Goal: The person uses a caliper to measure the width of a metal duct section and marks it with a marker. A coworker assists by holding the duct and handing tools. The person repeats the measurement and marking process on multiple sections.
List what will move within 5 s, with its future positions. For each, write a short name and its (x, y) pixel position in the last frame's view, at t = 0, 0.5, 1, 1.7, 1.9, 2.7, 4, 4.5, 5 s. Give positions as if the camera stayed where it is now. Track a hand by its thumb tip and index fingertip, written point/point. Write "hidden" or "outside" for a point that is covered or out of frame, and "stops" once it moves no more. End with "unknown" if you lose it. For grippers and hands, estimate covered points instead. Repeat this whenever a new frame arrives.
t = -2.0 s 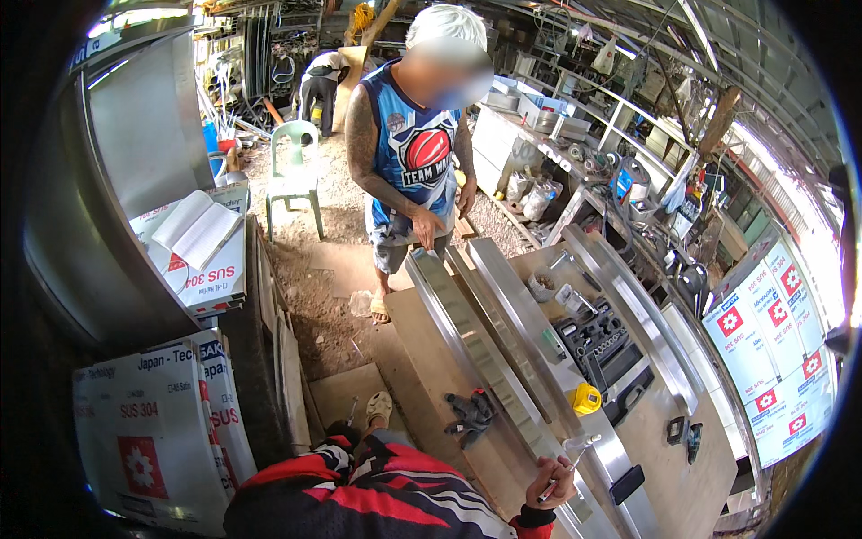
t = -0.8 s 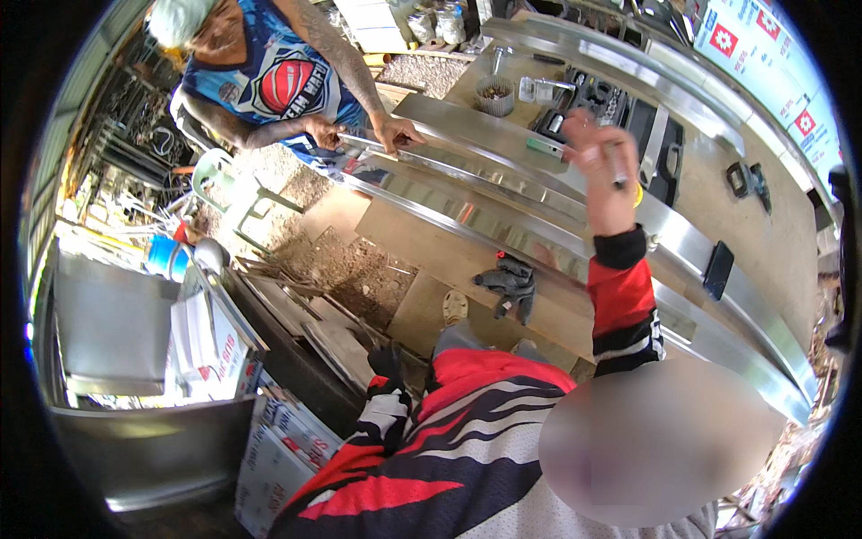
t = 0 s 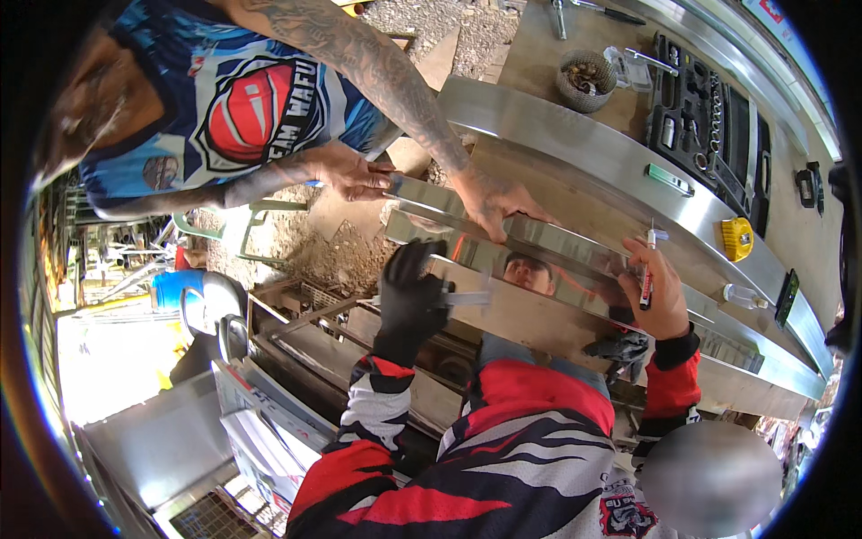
white marker pen with red label: (646, 279) (645, 272) (647, 270) (648, 276) (647, 276) (650, 280) (631, 200) (631, 188) (637, 191)
steel vernier caliper: (462, 298) (341, 235) (336, 223) (336, 214) (336, 212) (322, 247) (485, 419) (517, 405) (507, 414)
narrow polished steel channel: (572, 248) (574, 251) (569, 252) (562, 253) (564, 254) (589, 278) stops
left hand: (441, 286)/(430, 277) (358, 225)/(359, 210) (358, 217)/(361, 204) (354, 214)/(360, 203) (348, 206)/(356, 196) (334, 232)/(345, 225) (500, 423)/(488, 419) (534, 414)/(516, 406) (538, 414)/(520, 412)
right hand: (628, 279)/(634, 250) (625, 279)/(635, 253) (629, 279)/(636, 256) (630, 286)/(638, 263) (631, 285)/(638, 264) (625, 287)/(637, 265) (639, 222)/(635, 215) (635, 210)/(631, 204) (645, 222)/(640, 205)

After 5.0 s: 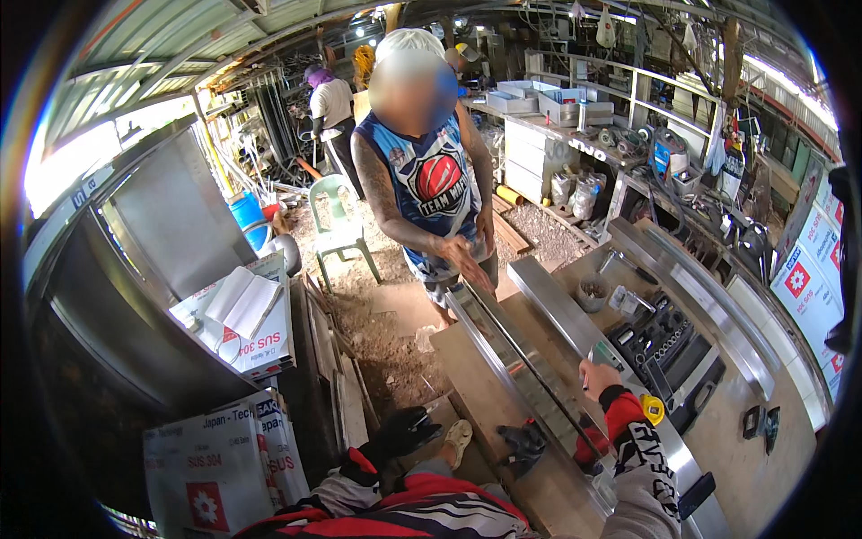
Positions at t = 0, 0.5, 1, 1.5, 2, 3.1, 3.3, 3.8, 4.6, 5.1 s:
white marker pen with red label: (589, 364) (560, 413) (618, 451) (555, 534) (539, 499) (530, 365) (512, 367) (477, 371) (467, 380) (460, 376)
steel vernier caliper: (420, 415) (507, 396) (482, 383) (440, 347) (480, 356) (461, 300) (456, 303) (470, 333) (485, 333) (497, 336)
translucent marker cap: (589, 392) (589, 392) (589, 392) (589, 392) hidden (492, 362) (486, 366) (498, 376) (505, 387) (519, 390)
left hand: (439, 430)/(426, 427) (522, 397)/(530, 401) (499, 377)/(512, 377) (457, 354)/(457, 357) (488, 369)/(486, 373) (481, 336)/(489, 328) (474, 340)/(482, 335) (480, 356)/(493, 346) (485, 364)/(475, 355) (490, 367)/(486, 361)
right hand: (585, 389)/(586, 374) (547, 423)/(542, 401) (599, 436)/(609, 429) (552, 522)/(561, 517) (521, 501)/(528, 487) (541, 369)/(530, 349) (539, 362)/(507, 358) (456, 375)/(478, 370) (430, 406)/(470, 381) (435, 404)/(496, 343)

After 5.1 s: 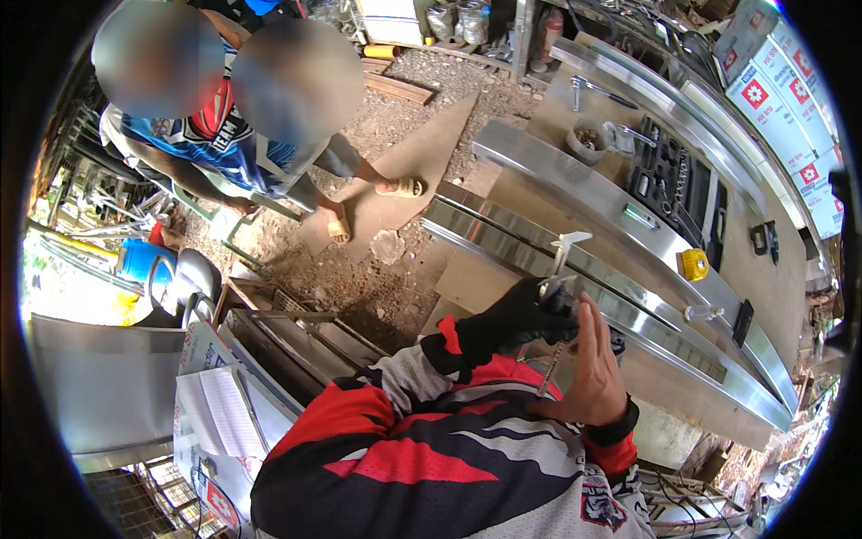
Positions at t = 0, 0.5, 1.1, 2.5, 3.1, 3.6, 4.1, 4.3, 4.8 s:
white marker pen with red label: (554, 364) (541, 357) (570, 338) (571, 229) (585, 206) (644, 305) (643, 306) (652, 286) (636, 278)
steel vernier caliper: (555, 276) (553, 284) (481, 263) (469, 261) (407, 163) (404, 166) (420, 169) (428, 143) (446, 149)
narrow polished steel channel: (572, 259) (572, 259) (572, 259) (572, 259) (572, 259) (555, 254) (570, 248) (578, 223) (578, 234)
translucent marker cap: (572, 299) (572, 308) (585, 313) (553, 227) (581, 209) (635, 314) (624, 325) (636, 302) (620, 288)
left hand: (572, 325)/(560, 315) (570, 327)/(575, 307) (508, 282)/(498, 273) (492, 280)/(483, 265) (414, 180)/(414, 166) (410, 194)/(410, 179) (421, 198)/(421, 188) (427, 174)/(428, 167) (441, 173)/(441, 168)
right hand: (537, 402)/(583, 306) (520, 380)/(567, 315) (536, 373)/(589, 306) (571, 233)/(569, 225) (583, 214)/(587, 204) (636, 319)/(638, 294) (636, 314)/(636, 300) (648, 294)/(646, 279) (636, 288)/(633, 272)

